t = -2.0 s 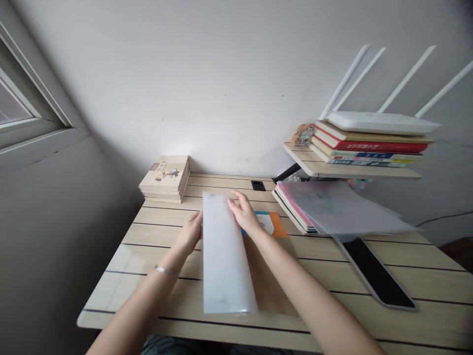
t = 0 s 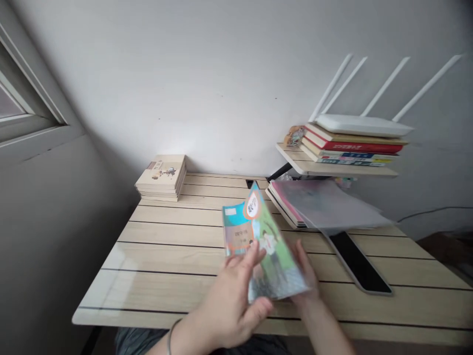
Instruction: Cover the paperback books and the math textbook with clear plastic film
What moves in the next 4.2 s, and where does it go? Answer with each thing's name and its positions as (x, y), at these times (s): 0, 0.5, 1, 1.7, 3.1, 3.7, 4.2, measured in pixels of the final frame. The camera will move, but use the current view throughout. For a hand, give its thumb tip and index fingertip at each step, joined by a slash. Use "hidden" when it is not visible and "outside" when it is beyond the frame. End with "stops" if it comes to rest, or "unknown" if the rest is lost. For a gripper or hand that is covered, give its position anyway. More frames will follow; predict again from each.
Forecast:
math textbook: (260, 248) (258, 247) (258, 251) (253, 254) (234, 198) (232, 198) (226, 193)
clear plastic book cover: (262, 250) (260, 247) (260, 251) (256, 254) (235, 200) (234, 201) (231, 194)
left hand: (265, 297)/(252, 244) (271, 292)/(267, 262) (235, 255)/(236, 239) (237, 235)/(220, 226) (197, 197)/(199, 196) (209, 198)/(207, 201) (205, 180)/(206, 184)
right hand: (295, 237)/(269, 229) (264, 253)/(256, 235) (281, 238)/(278, 232) (267, 237)/(261, 229) (250, 199)/(247, 192) (253, 199)/(258, 184) (253, 193)/(255, 193)

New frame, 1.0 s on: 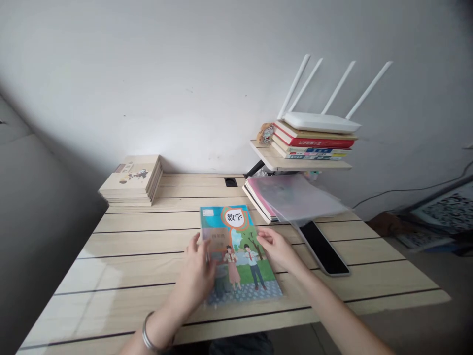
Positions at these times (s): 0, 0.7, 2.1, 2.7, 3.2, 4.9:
math textbook: (235, 250) (229, 256) (206, 201) (205, 201) (199, 196) (199, 227)
clear plastic book cover: (237, 250) (231, 256) (207, 203) (207, 203) (204, 196) (202, 227)
left hand: (212, 259)/(213, 242) (212, 238)/(197, 229) (166, 203)/(169, 201) (178, 203)/(179, 206) (176, 183)/(178, 187) unknown
right hand: (257, 235)/(254, 229) (241, 237)/(236, 229) (221, 200)/(219, 194) (226, 200)/(231, 184) (225, 194)/(228, 194) (231, 233)/(221, 220)

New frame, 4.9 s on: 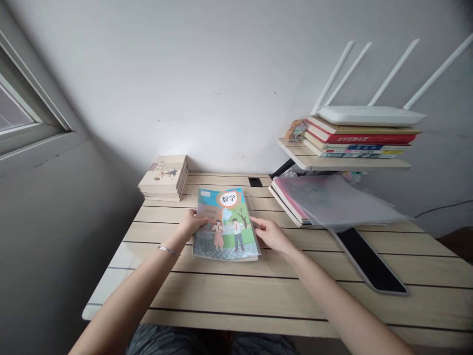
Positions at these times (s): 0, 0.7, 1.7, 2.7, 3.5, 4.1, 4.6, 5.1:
math textbook: (224, 224) (220, 227) (217, 224) (232, 227) (236, 245) (239, 254) (243, 262) (242, 286)
clear plastic book cover: (227, 224) (226, 227) (235, 230) (260, 229) (244, 206) (234, 203) (233, 231) (233, 231)
right hand: (256, 232)/(246, 219) (253, 229)/(251, 218) (251, 234)/(246, 230) (256, 220)/(256, 225) (256, 192)/(255, 197) (246, 193)/(246, 198) (269, 219)/(264, 220) (287, 290)/(274, 284)

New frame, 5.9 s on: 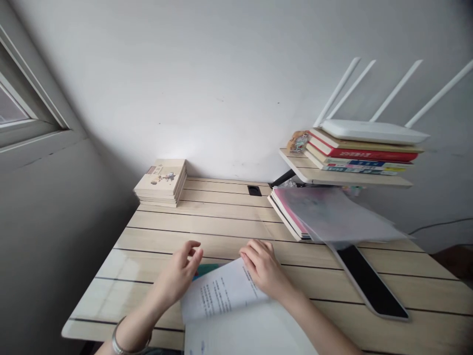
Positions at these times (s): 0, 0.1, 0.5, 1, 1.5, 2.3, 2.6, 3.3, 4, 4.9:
math textbook: (233, 308) (234, 305) (234, 291) (237, 290) (236, 287) (237, 289) (238, 289) (238, 285) stops
clear plastic book cover: (225, 250) (226, 248) (224, 234) (229, 233) (225, 228) (225, 227) (228, 227) (228, 223) (227, 222) (231, 217)
left hand: (199, 246)/(200, 247) (193, 249)/(194, 252) (193, 256)/(185, 245) (196, 244)/(189, 238) (194, 246)/(190, 236) (193, 240)/(191, 229) (192, 236)/(190, 228) (196, 233)/(192, 223) (199, 231)/(197, 226) (197, 229)/(196, 228)
right hand: (246, 253)/(242, 261) (246, 250)/(244, 258) (261, 246)/(266, 234) (268, 249)/(265, 253) (268, 248)/(263, 245) (212, 292)/(206, 259) (212, 279)/(211, 251) (210, 272)/(210, 246) (205, 273)/(206, 245) (270, 239)/(274, 250)

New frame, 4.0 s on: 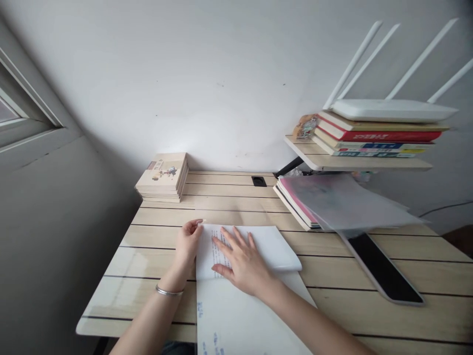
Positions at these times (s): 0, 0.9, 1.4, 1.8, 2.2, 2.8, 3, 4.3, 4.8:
math textbook: (247, 278) (246, 275) (246, 276) (247, 274) (247, 274) (248, 273) (247, 272) (248, 269) (245, 265)
clear plastic book cover: (234, 216) (235, 211) (232, 212) (233, 209) (234, 202) (236, 203) (236, 202) (237, 200) (237, 196)
right hand: (213, 267)/(213, 240) (278, 230)/(282, 241) (272, 225)/(278, 223) (273, 224)/(273, 221) (274, 220)/(277, 225) (279, 225)/(284, 235) (277, 223)/(283, 231) stops

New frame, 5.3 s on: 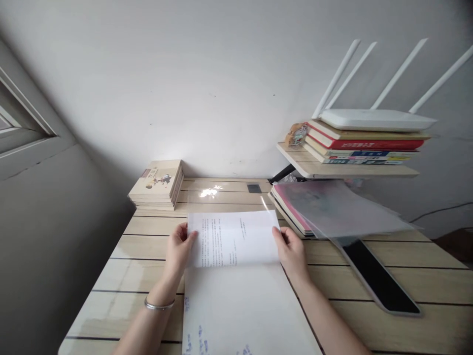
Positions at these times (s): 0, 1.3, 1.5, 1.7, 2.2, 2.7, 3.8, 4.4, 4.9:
clear plastic book cover: (229, 199) (234, 202) (232, 201) (231, 201) (232, 199) (234, 202) (228, 214) stops
left hand: (197, 231)/(194, 228) (192, 229)/(192, 237) (190, 230)/(190, 239) (190, 231)/(190, 238) (189, 234)/(190, 246) (189, 231)/(188, 245) (190, 234)/(187, 229) (230, 268)/(225, 240) (232, 259)/(225, 235)
right hand: (274, 228)/(277, 239) (279, 233)/(285, 247) (277, 230)/(283, 245) (276, 234)/(284, 248) (277, 233)/(278, 244) (273, 232)/(280, 248) (264, 231)/(275, 243) (263, 228)/(267, 235) (264, 232)/(269, 227)

